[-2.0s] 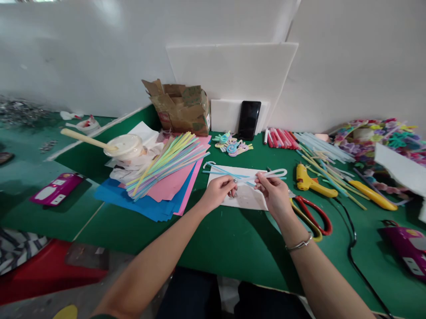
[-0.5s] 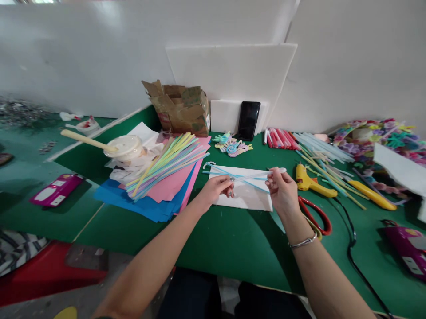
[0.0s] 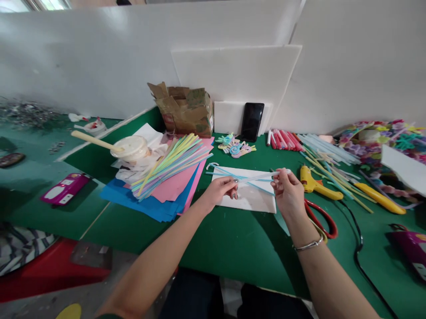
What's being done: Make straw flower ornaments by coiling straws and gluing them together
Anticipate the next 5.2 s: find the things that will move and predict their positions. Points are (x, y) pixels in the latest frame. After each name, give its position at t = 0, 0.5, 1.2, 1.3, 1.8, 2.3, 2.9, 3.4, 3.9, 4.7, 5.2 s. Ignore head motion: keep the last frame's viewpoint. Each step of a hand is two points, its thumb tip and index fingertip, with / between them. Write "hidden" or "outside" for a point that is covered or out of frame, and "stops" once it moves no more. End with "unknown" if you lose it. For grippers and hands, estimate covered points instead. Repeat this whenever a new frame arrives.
pale white flattened straw: (260, 176) (260, 176) (260, 176) (260, 176) (264, 175) (266, 180) (263, 179) (261, 180) (238, 177) (238, 172) (240, 172)
left hand: (240, 182)/(234, 190) (240, 182)/(234, 190) (238, 180)/(233, 189) (238, 181)/(234, 189) (239, 182)/(236, 191) (237, 180)/(241, 184) (238, 189)/(238, 193) (238, 188)/(238, 192) (240, 181)/(243, 183) (241, 186)/(242, 186) (247, 178)/(243, 180)
right hand: (281, 169)/(278, 172) (287, 167)/(282, 171) (284, 168)/(282, 170) (285, 168)/(282, 170) (277, 170)/(272, 170) (257, 176)/(251, 184) (278, 168)/(271, 175) (288, 166)/(278, 171) (247, 189)/(243, 183) (243, 191)/(249, 184) (247, 191)/(244, 185)

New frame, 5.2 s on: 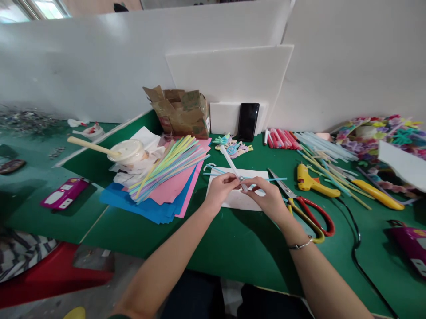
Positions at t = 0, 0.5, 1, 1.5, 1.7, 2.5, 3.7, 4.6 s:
pale white flattened straw: (236, 173) (233, 172) (233, 176) (261, 178) (266, 185) (243, 188) (245, 189) (253, 194)
left hand: (243, 178)/(240, 180) (241, 179)/(239, 182) (238, 175)/(236, 178) (242, 181)/(240, 182) (244, 181)/(246, 188) (242, 189)/(244, 191) (245, 186)/(245, 193) (249, 198)/(252, 198)
right hand: (243, 191)/(241, 185) (244, 192)/(239, 192) (250, 185)/(245, 185) (265, 173)/(264, 174) (267, 172)/(260, 180) (244, 189)/(244, 194) (249, 187)/(247, 193) (252, 197)/(259, 207)

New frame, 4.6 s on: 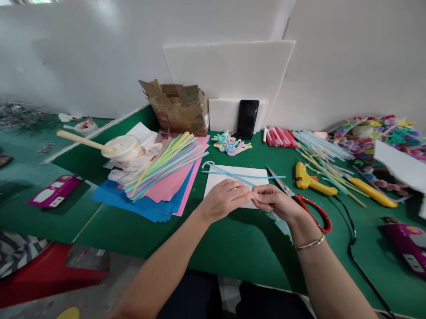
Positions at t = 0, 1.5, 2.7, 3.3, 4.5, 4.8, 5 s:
pale white flattened straw: (252, 191) (251, 190) (245, 186) (251, 184) (254, 193) (260, 186) (262, 189)
left hand: (248, 196)/(251, 196) (243, 192)/(248, 195) (239, 185)/(241, 191) (242, 184)/(244, 194) (239, 199)/(245, 198) (238, 182)/(238, 196) (240, 190)/(237, 198)
right hand: (251, 194)/(259, 205) (251, 189)/(258, 199) (249, 187)/(247, 186) (252, 182)/(250, 183) (252, 192)/(256, 204) (255, 189)/(250, 191) (253, 193)/(248, 192)

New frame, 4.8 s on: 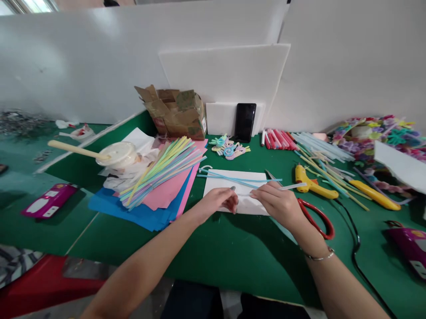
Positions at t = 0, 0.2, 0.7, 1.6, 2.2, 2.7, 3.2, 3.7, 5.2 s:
pale white flattened straw: (260, 192) (261, 195) (260, 196) (255, 193) (236, 169) (252, 181) (256, 201) (260, 194) (261, 181)
left hand: (237, 188)/(237, 203) (239, 196)/(236, 205) (239, 197)/(235, 206) (233, 184)/(235, 196) (225, 178)/(223, 184) (237, 191)/(234, 197) (240, 199)/(239, 206) (237, 195)/(241, 200) (228, 184)/(233, 182)
right hand: (254, 196)/(249, 197) (253, 200)/(247, 198) (251, 202)/(243, 200) (250, 196)/(247, 199) (271, 177)/(264, 175) (259, 188)/(256, 183) (250, 201)/(242, 200) (250, 195)/(245, 198) (253, 188)/(253, 191)

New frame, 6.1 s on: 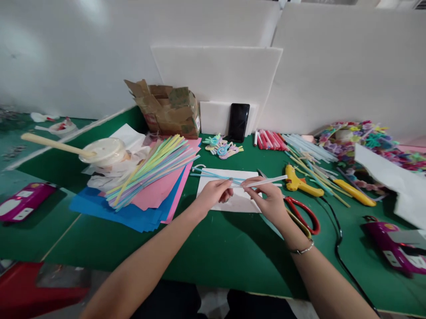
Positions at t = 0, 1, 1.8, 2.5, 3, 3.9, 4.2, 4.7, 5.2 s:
pale white flattened straw: (258, 183) (255, 187) (251, 185) (256, 182) (254, 178) (257, 181) (260, 181) (250, 195) (244, 186)
left hand: (235, 178)/(233, 194) (233, 184)/(238, 185) (235, 193)/(239, 194) (238, 187)/(241, 197) (235, 185)/(238, 190) (242, 190)/(248, 192) (235, 176)/(240, 183) (244, 183)/(242, 186) (245, 186)/(248, 190)
right hand: (247, 188)/(242, 190) (249, 191)/(244, 191) (243, 190)/(242, 193) (248, 187)/(247, 189) (246, 185)/(244, 187) (252, 186)/(251, 190) (254, 186)/(250, 185) (251, 193)/(240, 189) (251, 186)/(251, 190)

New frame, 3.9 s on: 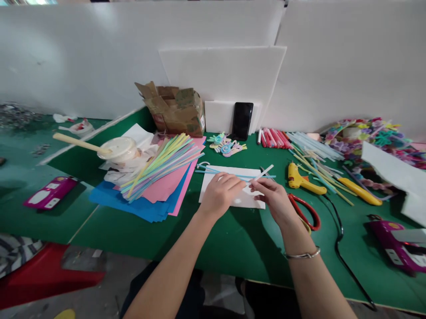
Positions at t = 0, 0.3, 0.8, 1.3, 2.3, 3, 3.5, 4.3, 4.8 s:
pale white flattened straw: (256, 178) (259, 177) (249, 190) (243, 182) (244, 184) (245, 184) (255, 184) (245, 190) (250, 188)
left hand: (242, 186)/(247, 188) (235, 172)/(240, 180) (243, 179)/(241, 183) (244, 182)/(247, 185) (242, 177)/(240, 186) (247, 182)/(247, 187) (251, 184)/(250, 184) (247, 191)/(252, 191) (244, 179)/(243, 185)
right hand: (251, 182)/(250, 186) (253, 182)/(249, 181) (250, 189)/(240, 185) (250, 182)/(250, 186) (254, 192)/(241, 187) (251, 182)/(251, 187) (257, 184)/(249, 183) (253, 187)/(253, 191) (253, 186)/(243, 185)

